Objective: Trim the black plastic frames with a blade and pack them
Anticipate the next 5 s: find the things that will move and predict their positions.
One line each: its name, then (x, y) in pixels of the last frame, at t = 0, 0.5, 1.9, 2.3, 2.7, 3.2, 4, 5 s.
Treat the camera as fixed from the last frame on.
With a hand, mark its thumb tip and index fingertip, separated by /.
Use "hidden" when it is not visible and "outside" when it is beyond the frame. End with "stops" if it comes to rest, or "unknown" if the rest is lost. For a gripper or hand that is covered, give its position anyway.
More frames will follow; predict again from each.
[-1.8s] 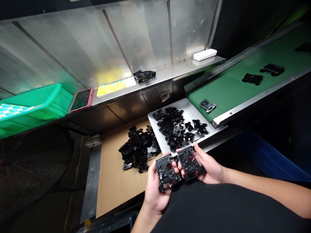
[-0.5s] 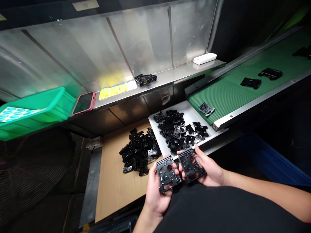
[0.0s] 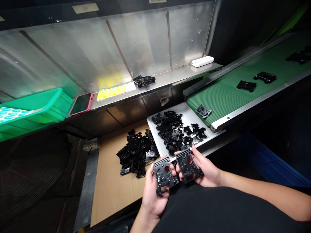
black plastic frame: (164, 175) (165, 175) (167, 176) (166, 177) (166, 176) (165, 175) (167, 174) (190, 155)
black plastic frame: (188, 166) (189, 165) (190, 168) (191, 168) (189, 167) (188, 166) (190, 164) (210, 145)
left hand: (157, 163)/(166, 156) (158, 164)/(166, 156) (160, 165)/(168, 158) (160, 164)/(167, 159) (160, 163)/(166, 159) (159, 163)/(167, 157) (160, 161)/(167, 154) (181, 144)/(187, 138)
right hand: (191, 146)/(176, 154) (192, 146)/(176, 154) (194, 147)/(181, 157) (194, 148)/(178, 156) (194, 148)/(177, 154) (192, 147)/(175, 153) (194, 145)/(176, 151) (210, 128)/(195, 135)

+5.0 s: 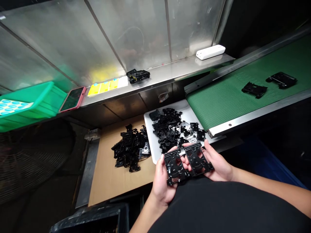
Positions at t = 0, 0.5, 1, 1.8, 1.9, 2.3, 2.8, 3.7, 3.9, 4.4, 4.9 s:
black plastic frame: (175, 167) (182, 165) (187, 164) (188, 163) (188, 162) (186, 163) (185, 163) (185, 164) (185, 165) (186, 166) (187, 169)
black plastic frame: (198, 159) (205, 156) (209, 154) (209, 152) (209, 152) (209, 152) (207, 153) (208, 154) (208, 154) (209, 155) (211, 158)
left hand: (166, 154)/(176, 146) (173, 152)/(182, 145) (175, 151)/(185, 144) (179, 150)/(188, 143) (178, 150)/(187, 142) (176, 151)/(186, 143) (174, 151)/(184, 145) (175, 152)/(185, 145) (174, 153)/(184, 146) (176, 154)/(185, 146) (176, 156)/(186, 149)
right hand: (202, 140)/(184, 145) (208, 137)/(190, 142) (211, 135)/(192, 142) (211, 134)/(193, 140) (211, 134)/(193, 140) (209, 134)/(193, 140) (209, 134)/(191, 141) (209, 136)/(192, 143) (209, 136)/(192, 143) (209, 138)/(192, 144) (210, 140)/(195, 146)

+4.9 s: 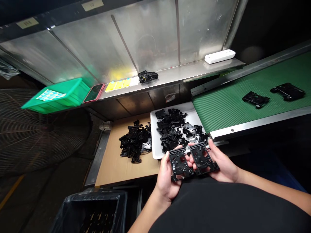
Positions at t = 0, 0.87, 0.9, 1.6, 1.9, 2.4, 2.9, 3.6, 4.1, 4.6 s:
black plastic frame: (180, 164) (181, 167) (181, 167) (182, 168) (181, 166) (181, 162) (183, 160) (192, 156) (204, 155) (213, 160)
black plastic frame: (204, 158) (205, 162) (205, 162) (205, 160) (205, 160) (204, 156) (205, 154) (214, 151) (226, 150) (235, 153)
left hand: (171, 151)/(182, 146) (173, 154)/(182, 148) (173, 154)/(182, 147) (173, 154)/(184, 150) (174, 152)/(184, 148) (172, 148)/(182, 143) (174, 147)/(186, 142) (183, 143)/(193, 140) (195, 142)/(203, 139) (203, 146)/(210, 142)
right hand: (206, 141)/(190, 145) (209, 144)/(191, 147) (209, 144)/(191, 147) (208, 144)/(191, 146) (208, 143)/(190, 145) (206, 140)/(190, 143) (208, 137)/(191, 141) (216, 134)/(199, 138) (227, 133)/(209, 137) (234, 135)/(217, 140)

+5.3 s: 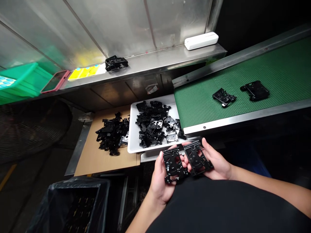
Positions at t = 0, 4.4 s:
left hand: (164, 152)/(175, 147) (122, 167)/(127, 165)
right hand: (200, 139)/(183, 145) (138, 166)/(136, 155)

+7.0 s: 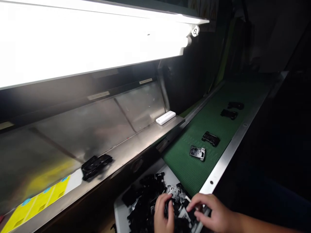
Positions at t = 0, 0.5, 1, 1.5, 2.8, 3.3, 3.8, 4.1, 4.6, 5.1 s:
black plastic frame: (197, 153) (197, 151) (196, 166) hidden outside hidden hidden hidden hidden hidden
black plastic frame: (211, 138) (211, 138) (211, 138) (211, 138) (211, 138) (211, 138) (218, 146) (226, 159) (212, 180) (192, 208)
small thin trimming blade: (189, 200) (225, 156) (210, 160) (199, 172) (206, 172) (235, 164) (245, 147) (237, 161) (217, 184) (199, 214)
left hand: (170, 202)/(172, 198) (204, 157)/(188, 143) (206, 177)/(179, 154) unknown
right hand: (196, 214)/(188, 210) (231, 161)/(227, 160) (213, 161)/(210, 160) (202, 174)/(199, 172) (209, 173)/(206, 171) (242, 167)/(237, 166) (252, 150)/(249, 150) (244, 160)/(242, 162) (222, 187)/(224, 190) (204, 215)/(206, 220)

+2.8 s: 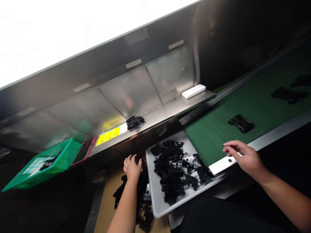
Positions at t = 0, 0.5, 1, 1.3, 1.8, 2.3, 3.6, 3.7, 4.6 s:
black plastic frame: (241, 123) (241, 123) (246, 126) (250, 138) (225, 149) (199, 161) (142, 167) (137, 165) hidden
small thin trimming blade: (224, 146) (265, 147) (292, 130) (270, 139) (231, 152) (204, 166) (177, 176) (183, 175) (293, 156)
left hand: (141, 158)/(138, 155) (236, 130)/(222, 115) (260, 140)/(229, 112) (263, 152)/(231, 121) unknown
right hand: (227, 148)/(224, 146) (274, 152)/(267, 149) (303, 136)/(298, 135) (281, 141)/(276, 142) (236, 156)/(238, 159) (209, 168)/(209, 171) (179, 177)/(180, 179) (183, 177)/(184, 180) (300, 152)/(296, 160)

